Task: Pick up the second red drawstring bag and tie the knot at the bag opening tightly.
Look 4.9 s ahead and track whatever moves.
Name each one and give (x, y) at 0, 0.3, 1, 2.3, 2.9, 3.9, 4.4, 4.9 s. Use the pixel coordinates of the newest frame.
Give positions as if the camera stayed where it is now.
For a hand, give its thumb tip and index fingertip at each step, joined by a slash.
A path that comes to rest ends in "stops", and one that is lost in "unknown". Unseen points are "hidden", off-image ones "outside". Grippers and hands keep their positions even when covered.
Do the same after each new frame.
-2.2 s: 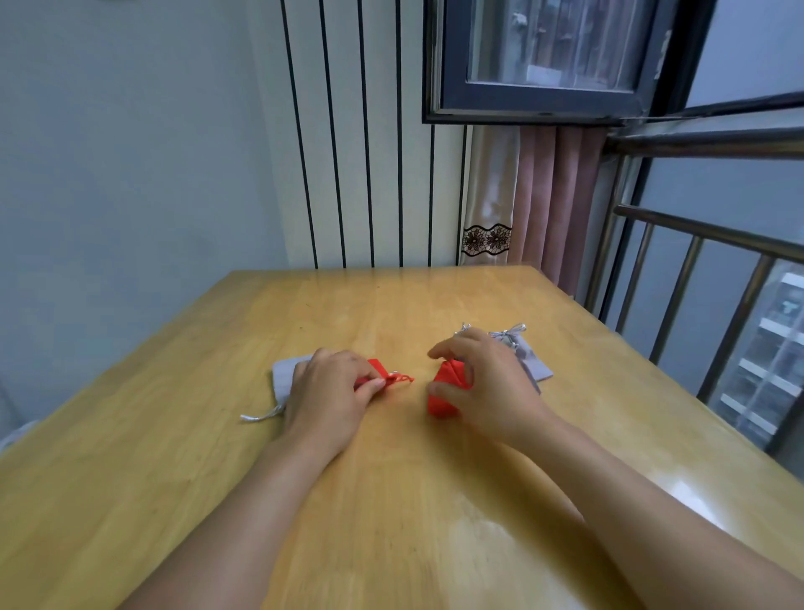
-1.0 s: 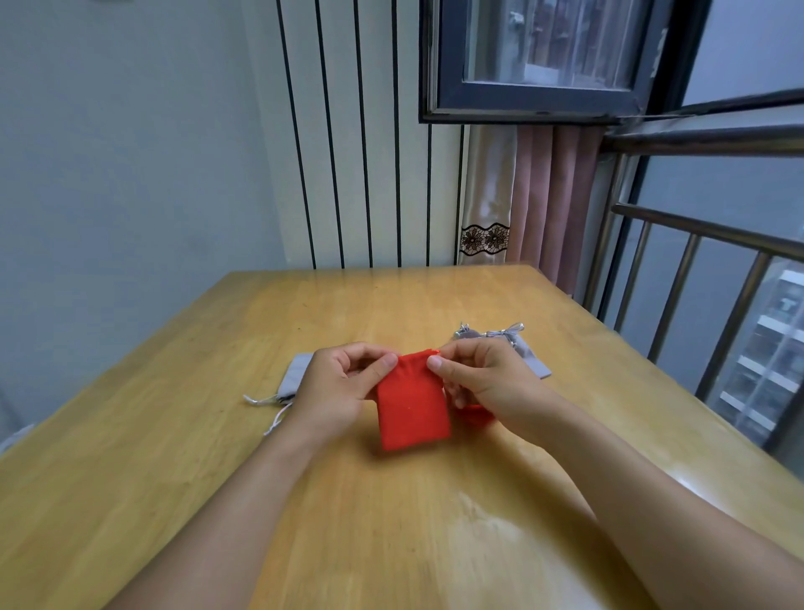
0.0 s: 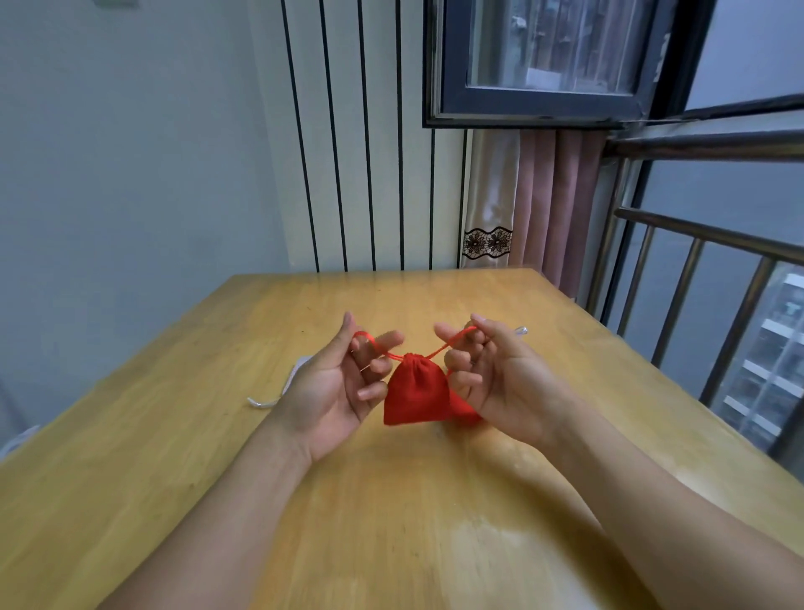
red drawstring bag: (416, 391) (411, 384) (429, 420) (425, 410) (415, 418) (414, 364) (433, 412) (432, 419)
left hand: (353, 313)/(355, 347) (366, 320)/(379, 341) (424, 362)/(435, 377) (421, 361)/(429, 356) (419, 356)/(423, 356) (357, 333)/(362, 336) (406, 373)/(403, 384) (408, 391)/(400, 416)
right hand: (465, 320)/(458, 334) (448, 331)/(456, 355) (428, 364)/(428, 360) (415, 381)/(428, 390) (420, 367)/(406, 357) (452, 334)/(454, 323) (439, 367)/(428, 359) (421, 405)/(440, 407)

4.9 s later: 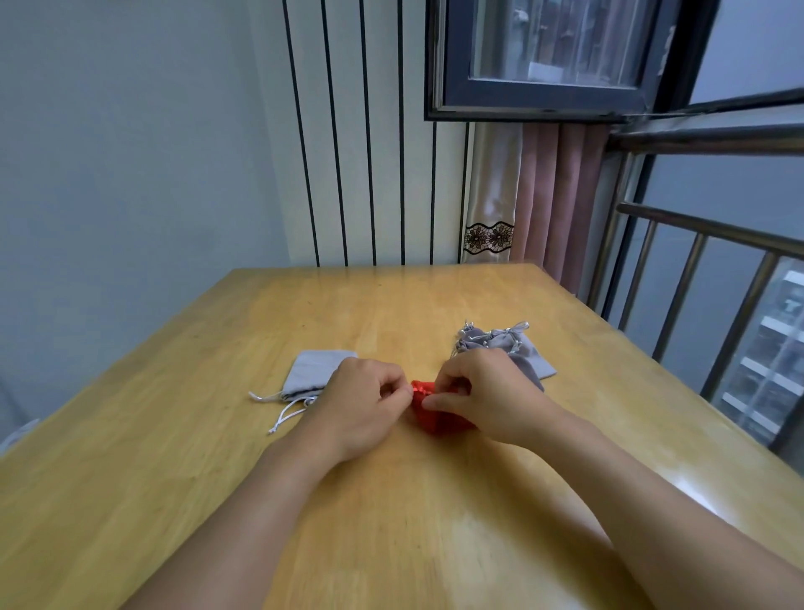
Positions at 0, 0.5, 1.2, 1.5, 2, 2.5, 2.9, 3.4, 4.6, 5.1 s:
red drawstring bag: (433, 413) (403, 411) (413, 421) (413, 422) (407, 426) (409, 424) (423, 415) (433, 425) (424, 406) (437, 398)
left hand: (410, 385)/(401, 410) (425, 358)/(426, 382) (416, 364)/(427, 376) (416, 369)/(431, 381) (421, 368)/(438, 378) (419, 374)/(421, 369) (406, 367)/(404, 360) (431, 381)/(422, 350) (417, 359)/(421, 353) (420, 361)/(415, 351)
right hand: (423, 398)/(441, 401) (426, 383)/(442, 405) (427, 370)/(419, 363) (423, 381)/(430, 378) (434, 369)/(439, 371) (432, 376)/(435, 373) (430, 375)/(427, 373) (422, 377)/(417, 377) (422, 372)/(421, 375) (427, 363)/(418, 377)

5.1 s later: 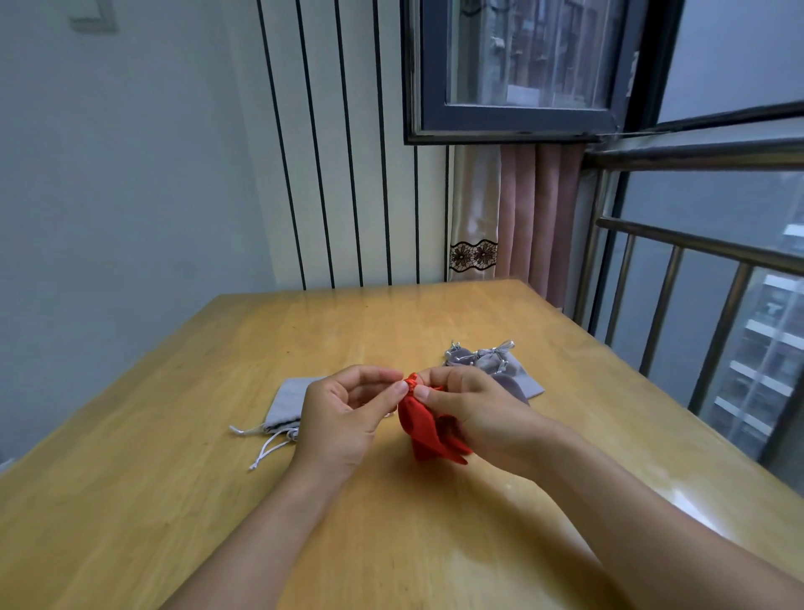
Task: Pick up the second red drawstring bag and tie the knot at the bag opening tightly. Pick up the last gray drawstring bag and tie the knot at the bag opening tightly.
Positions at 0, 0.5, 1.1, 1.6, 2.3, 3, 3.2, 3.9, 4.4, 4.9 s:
red drawstring bag: (422, 425) (421, 433) (425, 442) (427, 436) (422, 429) (451, 411) (422, 428) (446, 433) stops
gray drawstring bag: (289, 400) (289, 400) (289, 400) (289, 400) (289, 400) (324, 395) (321, 399) (355, 406) (421, 408) (384, 413)
gray drawstring bag: hidden hidden (299, 429) (299, 429) (299, 429) hidden hidden (306, 397) (295, 414) (295, 414)
left hand: (405, 387)/(399, 377) (406, 394)/(412, 389) (415, 410)/(418, 405) (411, 396)/(411, 402) (404, 391)/(406, 390) (347, 396)/(315, 364) (348, 406)/(319, 397) (317, 378)/(302, 393) (444, 454)/(433, 355) (352, 345)/(385, 353)
right hand: (411, 389)/(403, 404) (410, 395)/(409, 414) (413, 391)/(408, 404) (412, 390)/(419, 399) (420, 377)/(428, 390) (451, 380)/(460, 361) (405, 417)/(394, 391) (405, 380)/(406, 395) (434, 370)/(426, 378) (436, 361)/(426, 360)

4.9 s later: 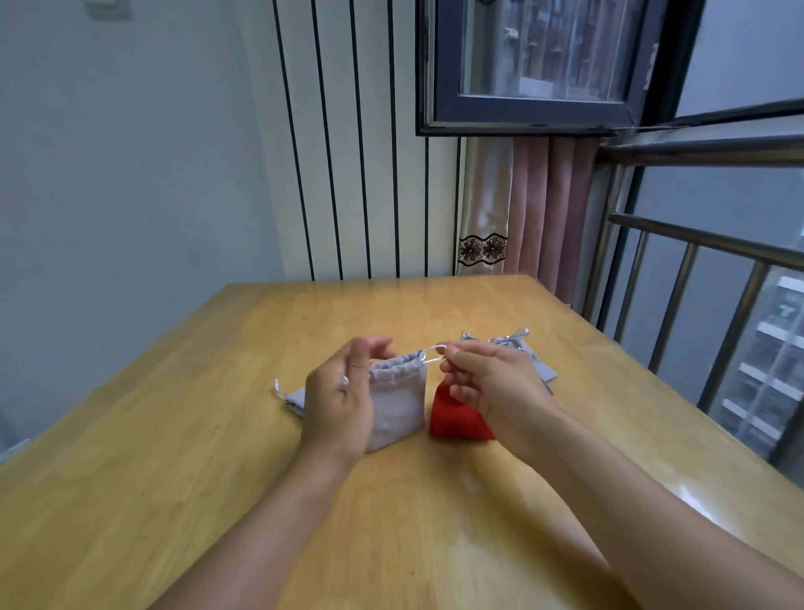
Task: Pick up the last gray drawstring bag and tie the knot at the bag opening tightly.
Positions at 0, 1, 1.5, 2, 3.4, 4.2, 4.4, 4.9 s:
gray drawstring bag: (394, 401) (416, 406) (419, 415) (380, 433) (426, 454) (424, 442) (420, 429) (396, 441)
left hand: (362, 334)/(394, 343) (332, 336)/(334, 388) (395, 372)/(379, 398) (380, 343)/(391, 376) (424, 392)/(424, 417) (404, 369)/(419, 382) (391, 362)/(410, 368) (401, 374)/(413, 372)
right hand: (445, 353)/(434, 352) (429, 376)/(437, 371) (419, 385)/(435, 384) (431, 378)/(433, 402) (417, 389)/(407, 351) (413, 388)/(409, 387) (415, 392)/(405, 382) (405, 402)/(401, 380)

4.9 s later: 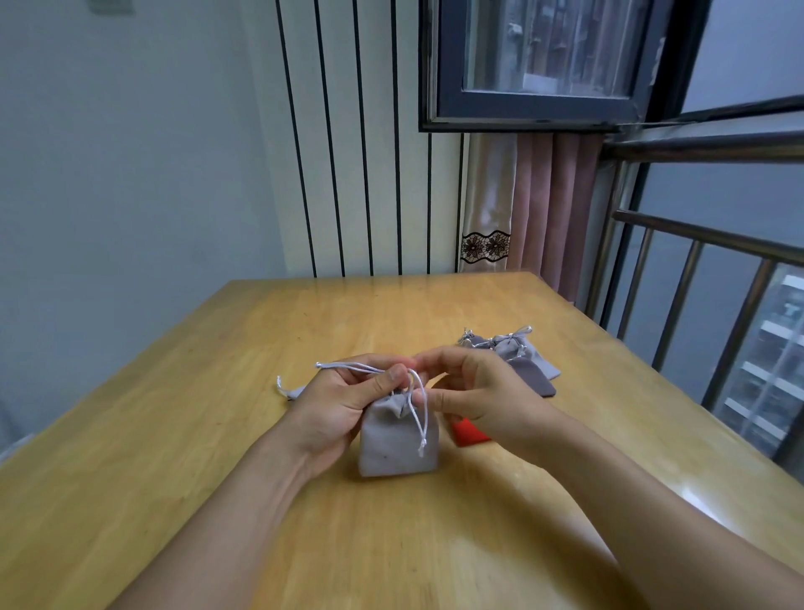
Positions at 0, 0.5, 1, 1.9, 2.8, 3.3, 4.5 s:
gray drawstring bag: (398, 438) (401, 439) (432, 435) (403, 431) (416, 403) (400, 435) (414, 437)
left hand: (404, 371)/(416, 369) (411, 383)/(420, 377) (411, 382)/(419, 372) (404, 374)/(408, 365) (380, 368)/(385, 360) (403, 381)/(396, 395) (407, 370)/(424, 383)
right hand: (407, 398)/(404, 377) (405, 398)/(411, 401) (417, 380)/(424, 384) (420, 379)/(417, 384) (449, 355)/(434, 366) (404, 404)/(432, 416) (433, 363)/(441, 390)

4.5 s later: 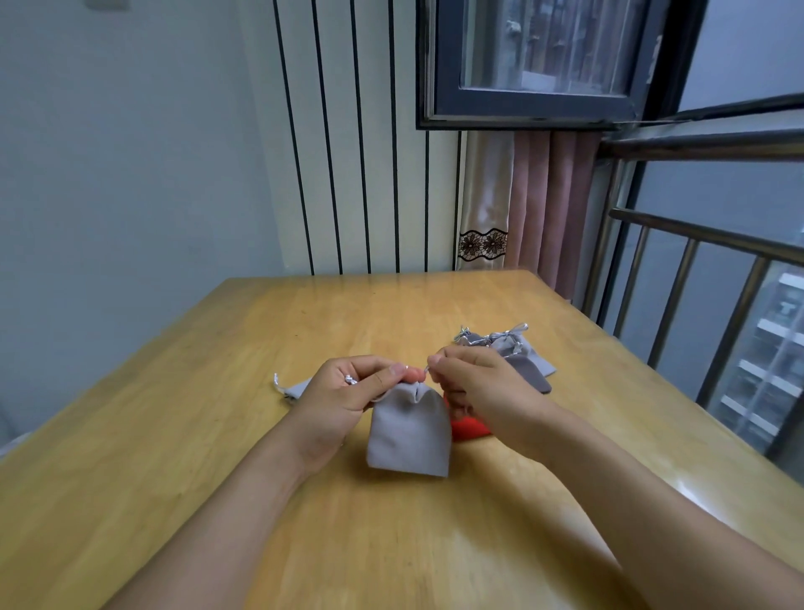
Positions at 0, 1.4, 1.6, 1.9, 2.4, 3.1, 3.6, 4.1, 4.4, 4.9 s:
gray drawstring bag: (410, 433) (400, 456) (402, 465) (409, 451) (404, 448) (396, 425) (417, 430) (420, 428) (420, 432) (426, 450)
left hand: (403, 367)/(420, 380) (415, 388)/(425, 393) (413, 404)/(428, 409) (411, 381)/(423, 381) (406, 389)/(409, 376) (420, 372)/(419, 366) (408, 376)/(416, 372) (410, 366)/(410, 357) (407, 373)/(418, 371) (417, 399)/(420, 399)
right hand: (429, 359)/(437, 386) (426, 390)/(427, 388) (427, 402)/(424, 399) (434, 377)/(447, 386) (424, 392)/(428, 400) (420, 376)/(428, 389) (416, 386)/(417, 384) (421, 371)/(414, 385) (413, 374)/(412, 388) (416, 378)/(428, 402)

